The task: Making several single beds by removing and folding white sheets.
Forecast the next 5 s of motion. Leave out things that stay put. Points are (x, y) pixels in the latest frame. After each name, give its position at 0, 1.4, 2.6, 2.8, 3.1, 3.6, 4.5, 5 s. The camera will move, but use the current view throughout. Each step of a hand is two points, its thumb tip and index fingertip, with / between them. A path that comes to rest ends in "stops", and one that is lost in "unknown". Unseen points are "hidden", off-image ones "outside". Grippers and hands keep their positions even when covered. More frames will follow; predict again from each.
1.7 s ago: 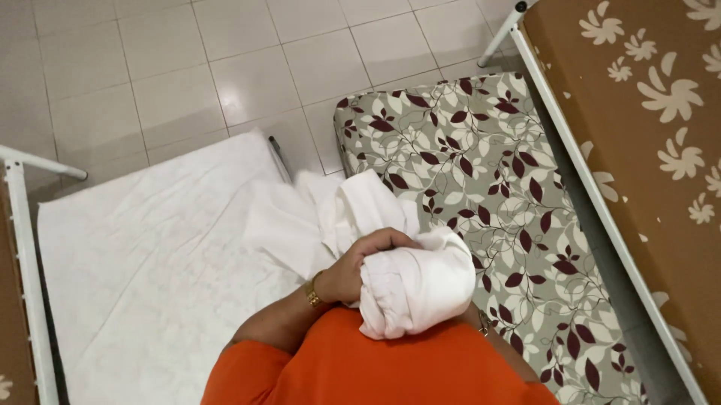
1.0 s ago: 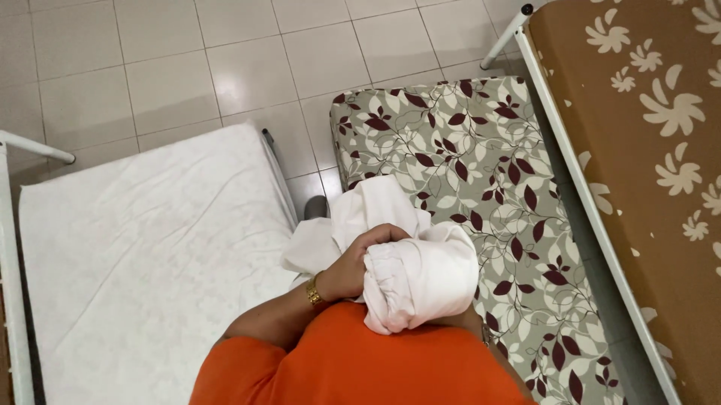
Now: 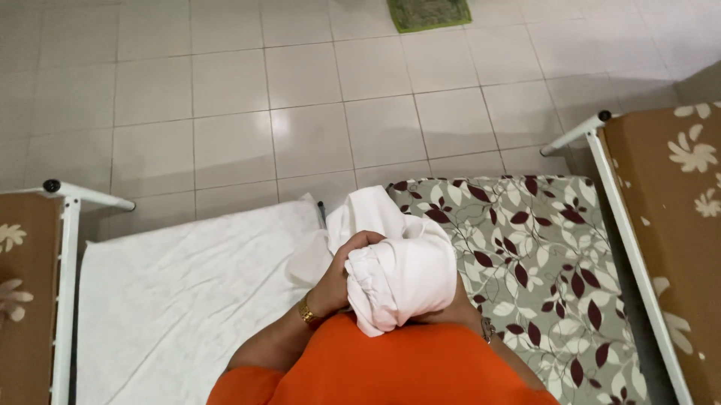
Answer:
white bed sheet: (392, 264) (371, 55) outside outside outside outside outside outside
left hand: (383, 270)/(387, 247) (368, 73)/(369, 55) outside outside outside outside outside outside
right hand: (451, 274)/(479, 227) (422, 123)/(437, 88) outside outside outside outside outside outside

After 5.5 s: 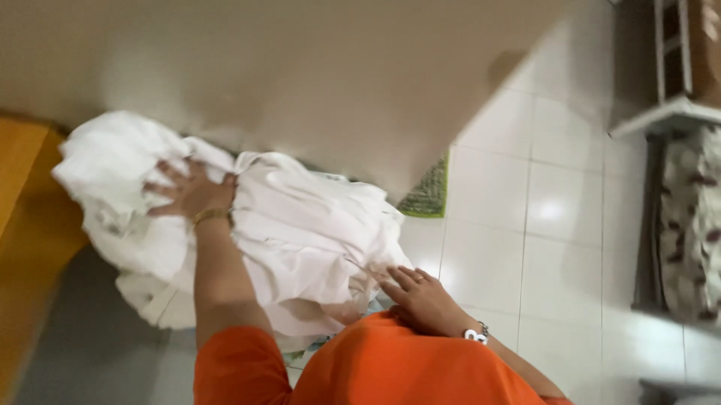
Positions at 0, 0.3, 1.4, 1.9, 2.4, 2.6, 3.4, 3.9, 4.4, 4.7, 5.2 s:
white bed sheet: (248, 219) (253, 219) (490, 353) hidden hidden hidden hidden hidden hidden hidden hidden
left hand: (234, 176)/(185, 154) (222, 181)/(189, 171) outside outside outside outside outside outside outside outside outside
right hand: (393, 308)/(381, 280) (416, 325)/(413, 300) outside outside outside outside outside outside outside outside outside

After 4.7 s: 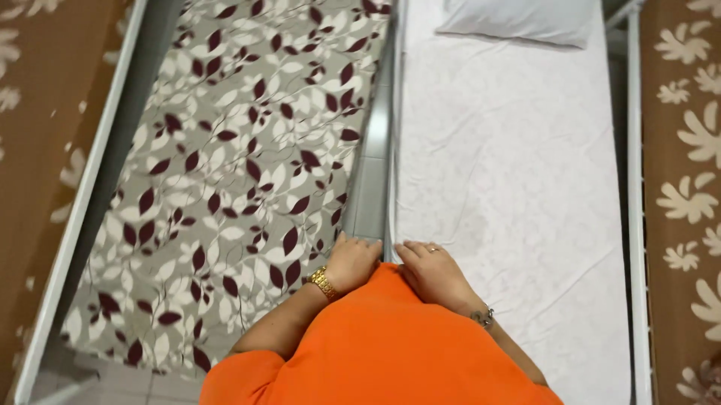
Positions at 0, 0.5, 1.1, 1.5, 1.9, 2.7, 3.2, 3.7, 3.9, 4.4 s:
left hand: (377, 259)/(375, 249) (402, 188)/(399, 183) (400, 111)/(401, 106) (416, 106)/(421, 99) (429, 72)/(426, 68) (431, 18)/(434, 18) (453, 21)/(455, 14) outside outside outside/(449, 1)
right hand: (402, 268)/(400, 247) (428, 189)/(430, 176) (420, 102)/(425, 89) (436, 93)/(439, 80) (452, 56)/(456, 49) (453, 5)/outside (475, 17)/(479, 6) outside outside outside

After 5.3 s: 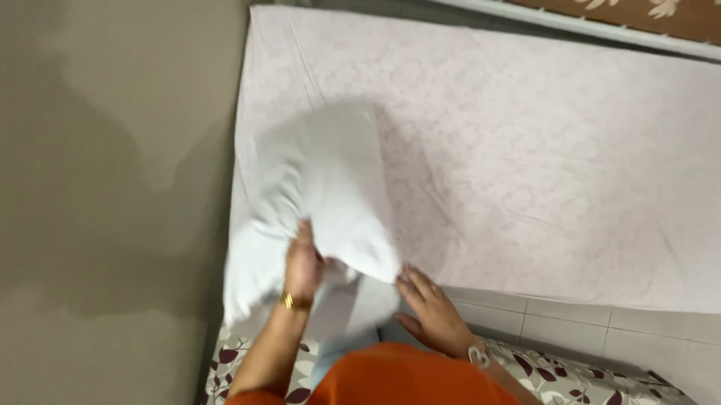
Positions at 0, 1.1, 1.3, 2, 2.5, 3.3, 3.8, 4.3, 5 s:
white pillowcase: (315, 208) (351, 243) (373, 243) (385, 271) (467, 308) (527, 303) (459, 228) (492, 271) (488, 228)
blue patterned pillow: hidden hidden hidden hidden hidden (545, 375) (467, 322) (452, 331) (466, 359)
left hand: (300, 220)/(323, 233) (275, 242)/(280, 251) (302, 234)/(303, 246) (386, 299)/(374, 309) (469, 293)/(465, 292) (496, 331)/(515, 321) (411, 225)/(412, 216) (489, 315)/(514, 277) (500, 266)/(497, 272)
right hand: (395, 316)/(397, 278) (411, 284)/(432, 266) (341, 317)/(345, 305) (382, 358)/(425, 348) (496, 392)/outside (501, 356)/(522, 344) (472, 363)/(474, 361) (435, 362)/(436, 348) (474, 373)/(518, 367)

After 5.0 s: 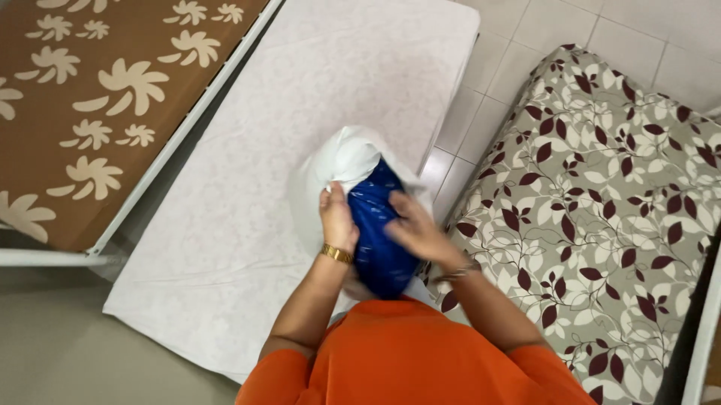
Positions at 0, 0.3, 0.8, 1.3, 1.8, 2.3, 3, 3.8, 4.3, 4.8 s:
white pillowcase: (336, 174) (335, 196) (421, 160) (514, 139) (522, 157) (516, 116) (528, 27) outside outside outside
blue patterned pillow: (381, 231) (413, 235) (447, 206) (508, 185) (531, 175) (530, 97) (524, 51) outside outside outside
left hand: (333, 182)/(340, 185) (364, 208)/(375, 208) (371, 158)/(370, 166) (476, 114)/(470, 105) (469, 123)/(463, 128) (452, 103)/(449, 99) (499, 16)/(492, 7) outside outside outside
right hand: (391, 228)/(396, 194) (387, 249)/(403, 225) (441, 218)/(456, 215) (492, 214)/(506, 207) (514, 201)/(532, 199) (515, 125)/(526, 115) (522, 84)/(531, 70) outside outside outside

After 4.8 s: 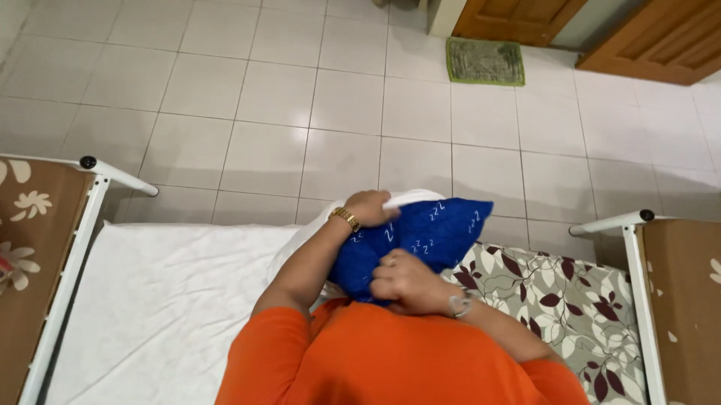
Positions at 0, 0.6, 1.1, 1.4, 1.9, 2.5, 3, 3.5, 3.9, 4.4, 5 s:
white pillowcase: (315, 234) (353, 120) (379, 62) (375, 37) (306, 83) (218, 72) outside outside outside (174, 27) outside
blue patterned pillow: (408, 242) (445, 151) (436, 103) (450, 58) (413, 44) outside outside outside outside outside outside
left hand: (396, 215)/(386, 200) (404, 168)/(408, 165) (404, 87)/(387, 82) (353, 83)/(343, 80) (366, 55)/(353, 46) outside/(230, 1) outside outside outside outside/(108, 7) outside
right hand: (390, 302)/(390, 293) (480, 164)/(479, 149) (427, 84)/(432, 78) (439, 87)/(461, 76) (426, 77)/(436, 65) outside outside outside outside outside outside

